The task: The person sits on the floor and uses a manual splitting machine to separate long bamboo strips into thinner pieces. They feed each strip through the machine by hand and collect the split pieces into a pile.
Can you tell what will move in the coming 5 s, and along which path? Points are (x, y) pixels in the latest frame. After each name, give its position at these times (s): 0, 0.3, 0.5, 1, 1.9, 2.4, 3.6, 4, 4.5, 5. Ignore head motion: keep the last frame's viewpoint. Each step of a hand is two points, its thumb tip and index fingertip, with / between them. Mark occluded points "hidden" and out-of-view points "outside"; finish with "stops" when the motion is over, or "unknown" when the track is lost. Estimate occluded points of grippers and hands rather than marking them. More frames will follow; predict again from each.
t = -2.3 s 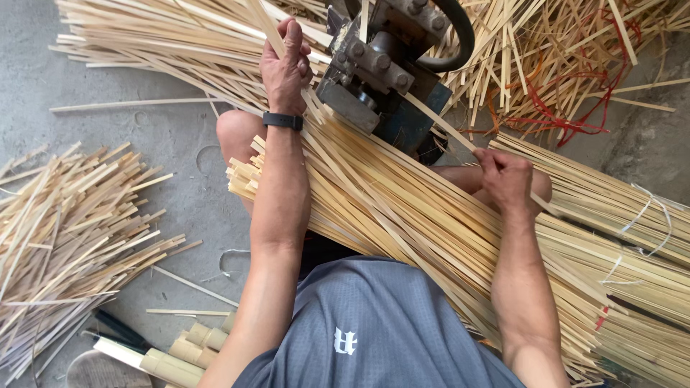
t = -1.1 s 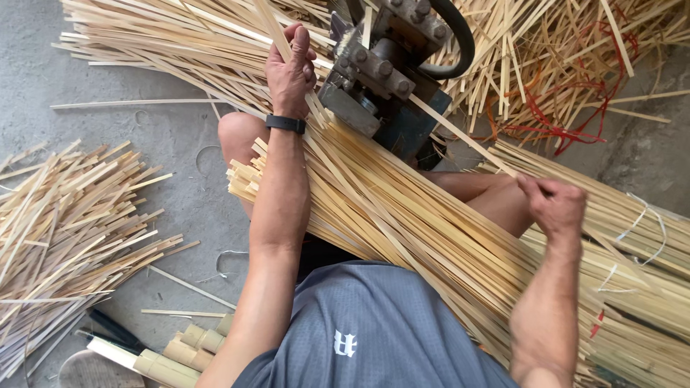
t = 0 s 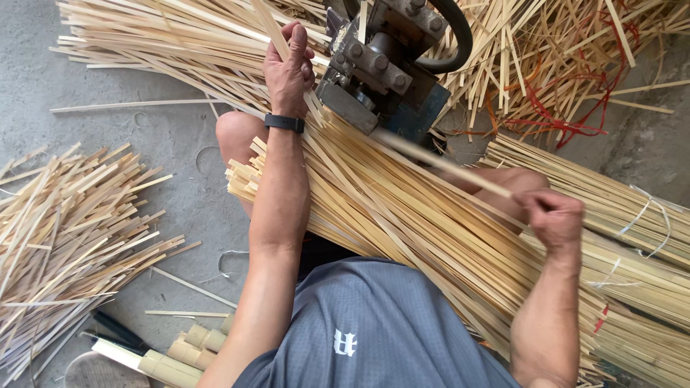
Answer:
bamboo strip: (505, 192) (509, 168) (473, 144) (413, 95) hidden hidden hidden hidden hidden hidden
bamboo strip: hidden hidden hidden hidden hidden (467, 192) (428, 109) hidden hidden hidden
bamboo strip: hidden hidden hidden hidden hidden hidden hidden (469, 189) (511, 182) (461, 138)
right hand: (518, 193)/(519, 194) (513, 166)/(516, 171) (481, 146)/(480, 150) (459, 192)/(461, 189) (477, 154)/(473, 160) (472, 197)/(472, 191) (455, 167)/(458, 160) (473, 187)/(474, 181) (524, 184)/(520, 195) (468, 141)/(468, 141)

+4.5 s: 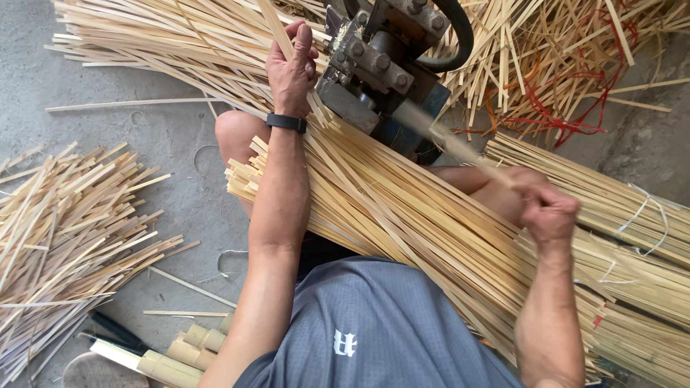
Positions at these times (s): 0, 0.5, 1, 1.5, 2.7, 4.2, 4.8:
bunch of split bamboo strips: (281, 38) (278, 31) (288, 18) (252, 20) (246, 16) (116, 60) (88, 95)
bamboo strip: (507, 181) (457, 137) (324, 30) hidden hidden hidden hidden
left hand: (302, 31)/(305, 24) (299, 24)/(302, 15) (302, 6)/(313, 12) (240, 17)/(261, 14) (256, 18)/(279, 19) (175, 135)/(212, 138) (176, 119)/(214, 108)
right hand: (520, 183)/(516, 194) (464, 140)/(465, 140) (443, 184)/(445, 178) (504, 159)/(509, 161) (460, 136)/(460, 141) (675, 52)/(655, 59) (567, 80)/(539, 71)

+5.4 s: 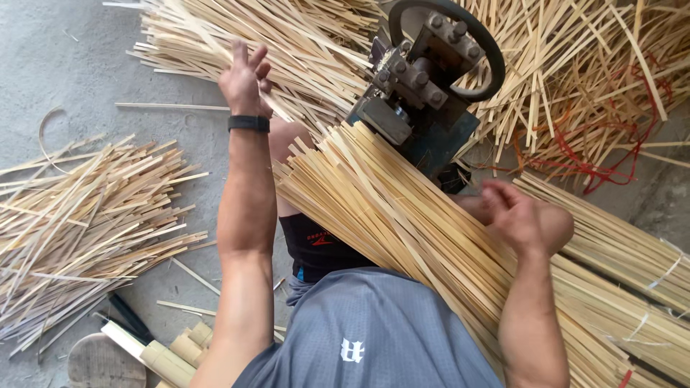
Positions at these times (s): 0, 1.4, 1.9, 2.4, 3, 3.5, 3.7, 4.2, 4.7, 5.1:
bunch of split bamboo strips: (221, 52) (312, 39) (316, 35) (319, 33) (323, 33) (325, 33) (326, 32) (328, 29) (328, 31) (331, 36)
bamboo strip: hidden hidden (481, 210) (550, 185) (477, 128) hidden hidden hidden hidden hidden
bamboo strip: hidden hidden hidden hidden hidden (484, 197) (491, 197) (560, 201) (508, 160) (465, 115)
left hand: (233, 38)/(245, 48) (328, 28)/(337, 25) (334, 26)/(339, 30) (335, 25)/(336, 31) (340, 25)/(344, 28) (344, 25)/(345, 30) (344, 24)/(346, 30) (346, 22)/(344, 29) (347, 24)/(346, 31) (350, 27)/(350, 32)
right hand: (480, 197)/(482, 184) (503, 175)/(505, 172) (483, 207)/(483, 200) (560, 182)/(562, 191) (500, 182)/(500, 178) (482, 200)/(489, 189) (493, 195)/(493, 193) (571, 202)/(569, 206) (515, 161)/(513, 165) (489, 203)/(493, 198)

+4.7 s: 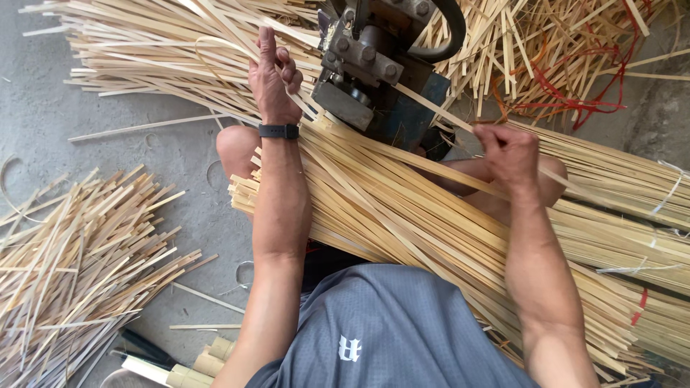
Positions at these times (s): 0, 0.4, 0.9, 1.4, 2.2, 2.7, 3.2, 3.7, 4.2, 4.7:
bunch of split bamboo strips: (246, 45) (251, 49) (251, 47) (251, 45) (254, 46) (256, 46) (256, 46) stops
bamboo strip: (470, 128) (416, 93) hidden hidden hidden hidden hidden hidden hidden hidden
bamboo strip: hidden hidden (492, 168) (477, 122) (434, 103) hidden hidden hidden hidden hidden
bamboo strip: hidden hidden hidden hidden hidden (468, 172) (487, 129) (431, 99) hidden hidden
bamboo strip: hidden hidden hidden hidden hidden hidden (466, 180) (466, 180) (518, 146) (454, 122)
left hand: (262, 33)/(266, 39) (267, 35)/(271, 39) (267, 33)/(271, 41) (269, 33)/(272, 42) (270, 32)/(274, 41) (274, 32)/(277, 39) (276, 33)/(279, 37) (277, 33)/(280, 35) (279, 32)/(283, 34) (282, 35)/(286, 34)
right hand: (477, 128)/(477, 133) (461, 177)/(465, 171) (497, 169)/(502, 165) (482, 120)/(486, 125) (467, 159)/(477, 161) (464, 172)/(471, 168) (491, 130)/(498, 134) (472, 154)/(473, 150) (525, 147)/(528, 147) (476, 133)/(474, 139)

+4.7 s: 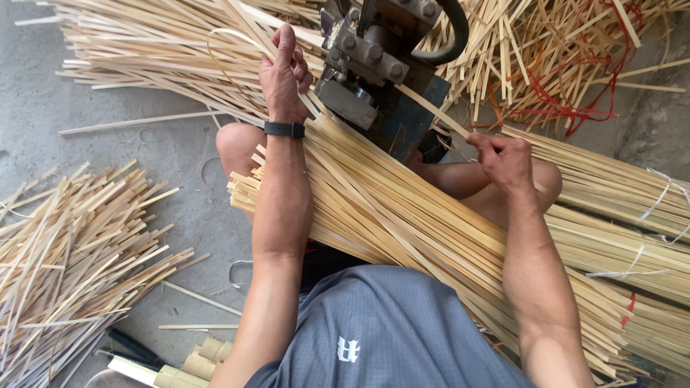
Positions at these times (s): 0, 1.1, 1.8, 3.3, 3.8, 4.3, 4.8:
bunch of split bamboo strips: (262, 43) (262, 42) (265, 37) (243, 31) (244, 31) (246, 31) (250, 31)
bamboo strip: hidden (450, 182) (470, 130) hidden hidden hidden hidden
bamboo strip: hidden hidden hidden (470, 131) (410, 95) hidden hidden
bamboo strip: hidden hidden hidden hidden hidden (494, 171) (473, 128)
left hand: (283, 33)/(287, 32) (282, 30)/(285, 30) (293, 29)/(293, 25) (249, 26)/(272, 33) (251, 25)/(272, 29) (256, 25)/(275, 28) (267, 23)/(277, 33)
right hand: (474, 136)/(471, 141) (450, 183)/(454, 184) (476, 131)/(477, 134) (476, 133)/(479, 137) (438, 191)/(438, 188) (498, 171)/(499, 173) (476, 131)/(476, 125)

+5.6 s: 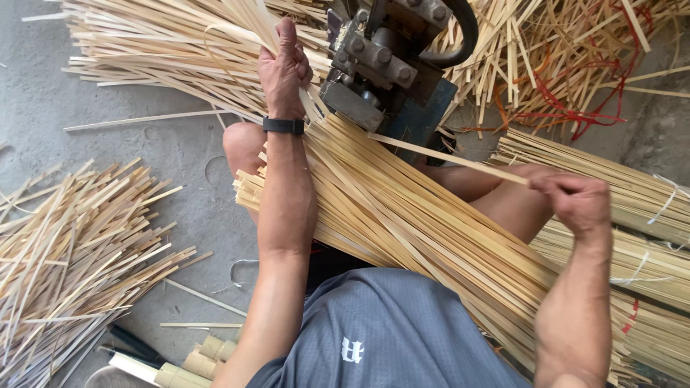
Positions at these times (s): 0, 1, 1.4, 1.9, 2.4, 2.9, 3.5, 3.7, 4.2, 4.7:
bamboo strip: (524, 181) (420, 96) hidden hidden hidden hidden hidden hidden hidden hidden
bamboo strip: hidden hidden (524, 182) (481, 135) (420, 97) hidden hidden hidden hidden hidden
bamboo strip: hidden hidden hidden hidden hidden (539, 154) (496, 142) (511, 143) (530, 143) (489, 132)
right hand: (532, 183)/(535, 184) (451, 198)/(451, 193) (527, 183)/(529, 183) (487, 136)/(488, 143) (450, 188)/(449, 184) (547, 161)/(555, 163) (496, 145)/(505, 145) (512, 143)/(523, 146) (535, 145)/(537, 154) (496, 130)/(497, 133)

